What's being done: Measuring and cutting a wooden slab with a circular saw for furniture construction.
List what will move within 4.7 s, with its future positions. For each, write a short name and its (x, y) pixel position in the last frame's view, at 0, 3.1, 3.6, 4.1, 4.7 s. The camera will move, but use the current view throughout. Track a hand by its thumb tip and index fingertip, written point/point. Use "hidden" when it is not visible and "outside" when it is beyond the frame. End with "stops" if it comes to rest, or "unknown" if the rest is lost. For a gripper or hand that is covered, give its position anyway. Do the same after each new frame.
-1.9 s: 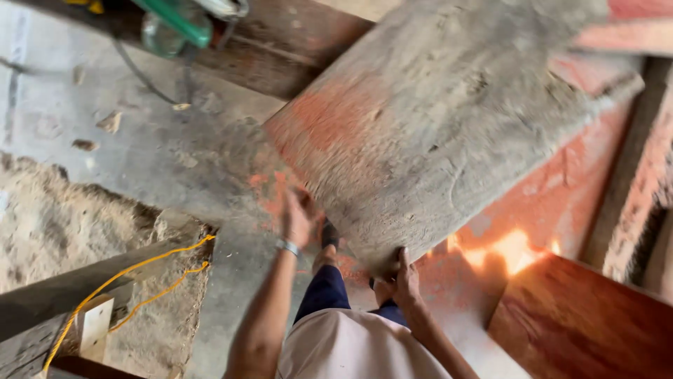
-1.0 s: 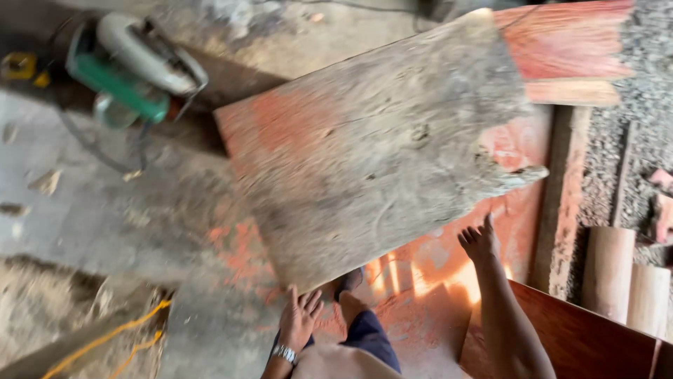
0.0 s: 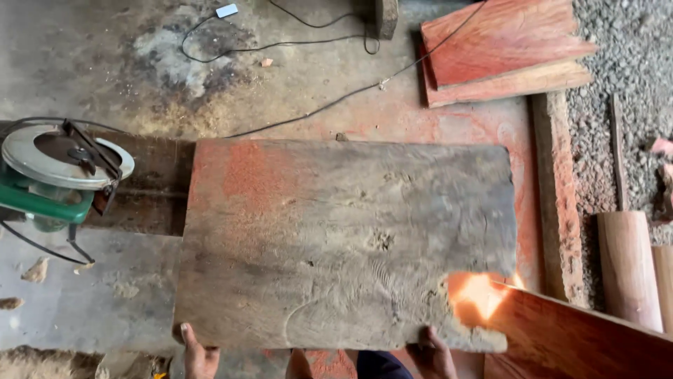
right hand: (439, 323)/(431, 322) outside outside outside outside

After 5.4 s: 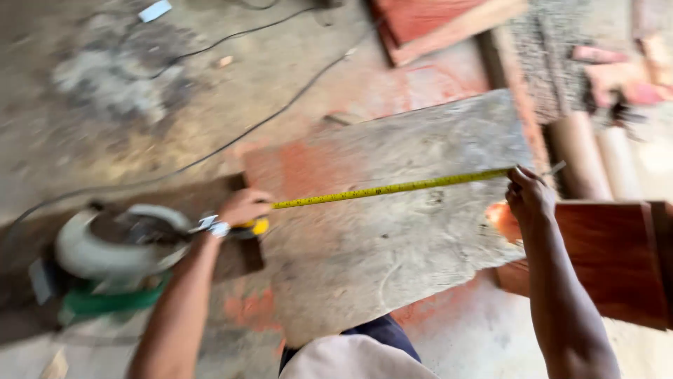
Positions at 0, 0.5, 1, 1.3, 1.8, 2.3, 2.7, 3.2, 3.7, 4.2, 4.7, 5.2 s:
yellow and black tape measure: (253, 225) (237, 215) (220, 229) (223, 230) (239, 236) (230, 222) (226, 225) (214, 218) (202, 220) (193, 222) (198, 215) (198, 218)
wooden pencil: (551, 172) (521, 155) (500, 142) (489, 136) (490, 127) (491, 118) (492, 110) (487, 125) (490, 117) (470, 131) (489, 112) (491, 121)
left hand: (273, 212)/(275, 207) (253, 196)/(250, 195) (239, 208)/(238, 207) (239, 209)/(237, 210) (257, 240)/(247, 221) (245, 213)/(243, 203) (245, 202)/(242, 201) (230, 200)/(225, 200) (219, 202)/(213, 200) (209, 204)/(206, 205) (214, 199)/(210, 199) (214, 200)/(208, 201)
right hand: (506, 180)/(504, 181) (481, 121)/(479, 120) (471, 114)/(467, 113) (473, 117)/(473, 116) (482, 110)/(485, 110) (461, 115)/(459, 114) (466, 112)/(464, 111) (486, 130)/(485, 124) (485, 121)/(479, 119) (478, 129)/(470, 123) (477, 114)/(480, 116) (475, 118)/(478, 117)

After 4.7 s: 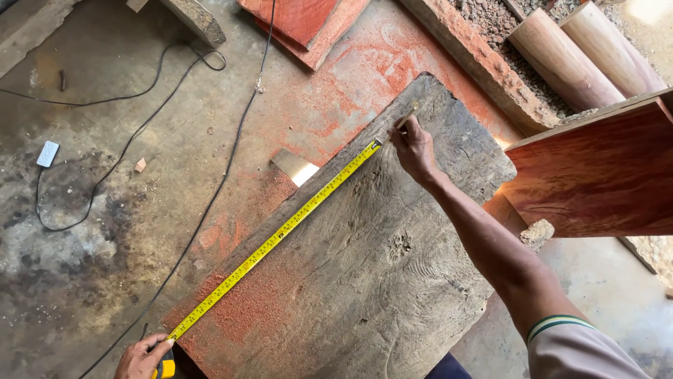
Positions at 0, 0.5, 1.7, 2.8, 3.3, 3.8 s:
yellow and black tape measure: (163, 367) (165, 368) (164, 374) hidden (383, 377) outside
wooden pencil: (405, 118) (410, 131) (396, 142) (430, 252) (360, 369) outside
right hand: (391, 129)/(396, 129) (391, 136)/(393, 134) (383, 143)/(385, 142) (446, 232)/(421, 226) (458, 279)/(450, 288) outside

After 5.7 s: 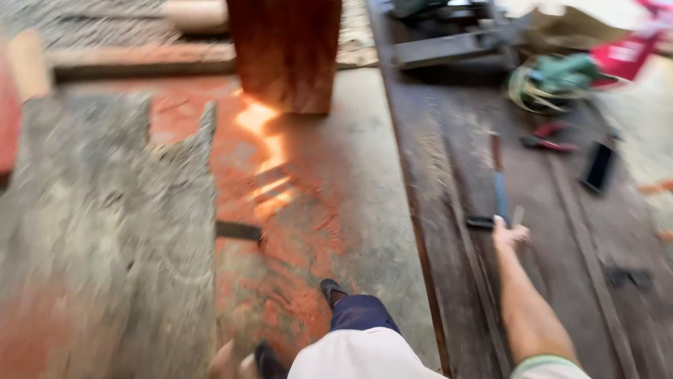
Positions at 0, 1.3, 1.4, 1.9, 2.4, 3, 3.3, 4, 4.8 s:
wooden pencil: (516, 219) (257, 200) (268, 207) (229, 210) (116, 181) (181, 158) (203, 152) (63, 160) (110, 155)
metal try square with black handle: (500, 195) (223, 226) (212, 231) (148, 249) (58, 191) (69, 192) stops
left hand: (265, 371)/(254, 353) (206, 252)/(210, 239) (176, 259)/(181, 248) (100, 275)/(86, 278) (33, 208)/(26, 207) (32, 207)/(19, 206) (25, 204)/(12, 203) (54, 187)/(18, 202) (56, 190)/(16, 205)
right hand: (495, 215)/(519, 227) (250, 211)/(247, 190) (261, 216)/(260, 213) (230, 220)/(224, 218) (119, 185)/(114, 178) (175, 169)/(179, 163) (197, 163)/(203, 159) (53, 163)/(54, 166) (103, 162)/(105, 164)

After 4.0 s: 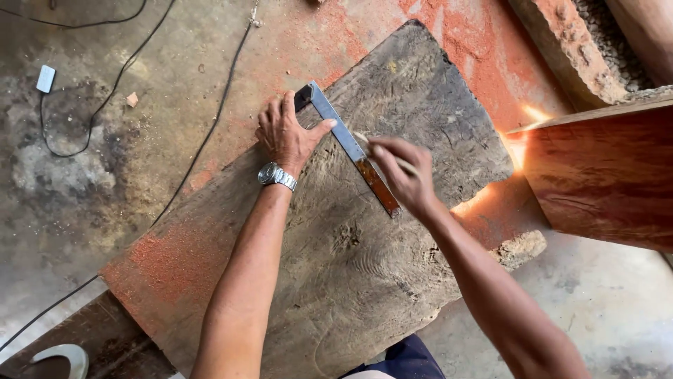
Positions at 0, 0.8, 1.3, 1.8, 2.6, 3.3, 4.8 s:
wooden pencil: (387, 155) (432, 227) (350, 118) (463, 242) (492, 370) (456, 311) (459, 308)
metal try square with black handle: (342, 134) (342, 133) (347, 140) (345, 135) (461, 314) (415, 281) (419, 276)
left hand: (335, 124)/(290, 92) (331, 123)/(285, 92) (337, 124)/(291, 95) (328, 126)/(290, 95) (438, 372)/(439, 366) (398, 251)/(377, 223) (399, 248)/(380, 221)
right hand: (378, 149)/(371, 142) (417, 222)/(413, 215) (340, 115)/(342, 113) (446, 241)/(441, 232) (470, 358)/(450, 345) (439, 306)/(431, 304) (443, 303)/(435, 305)

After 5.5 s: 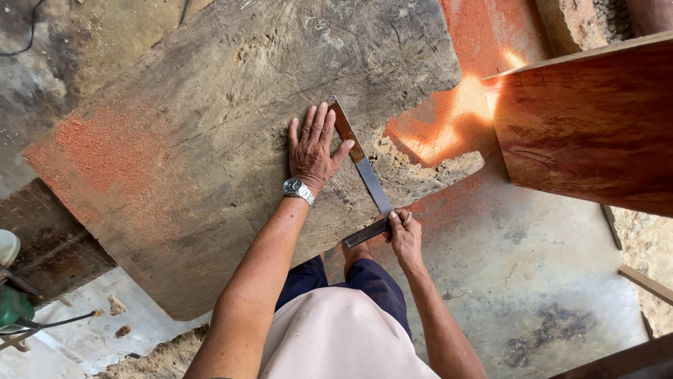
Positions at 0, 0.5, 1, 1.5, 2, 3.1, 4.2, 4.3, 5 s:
left hand: (350, 142)/(331, 109) (362, 169)/(329, 105) (359, 169)/(328, 105) (360, 168)/(328, 104) (360, 168)/(328, 103) stops
right hand: (393, 212)/(386, 219) (393, 210)/(385, 216) (406, 208)/(405, 211) (389, 209)/(383, 210) stops

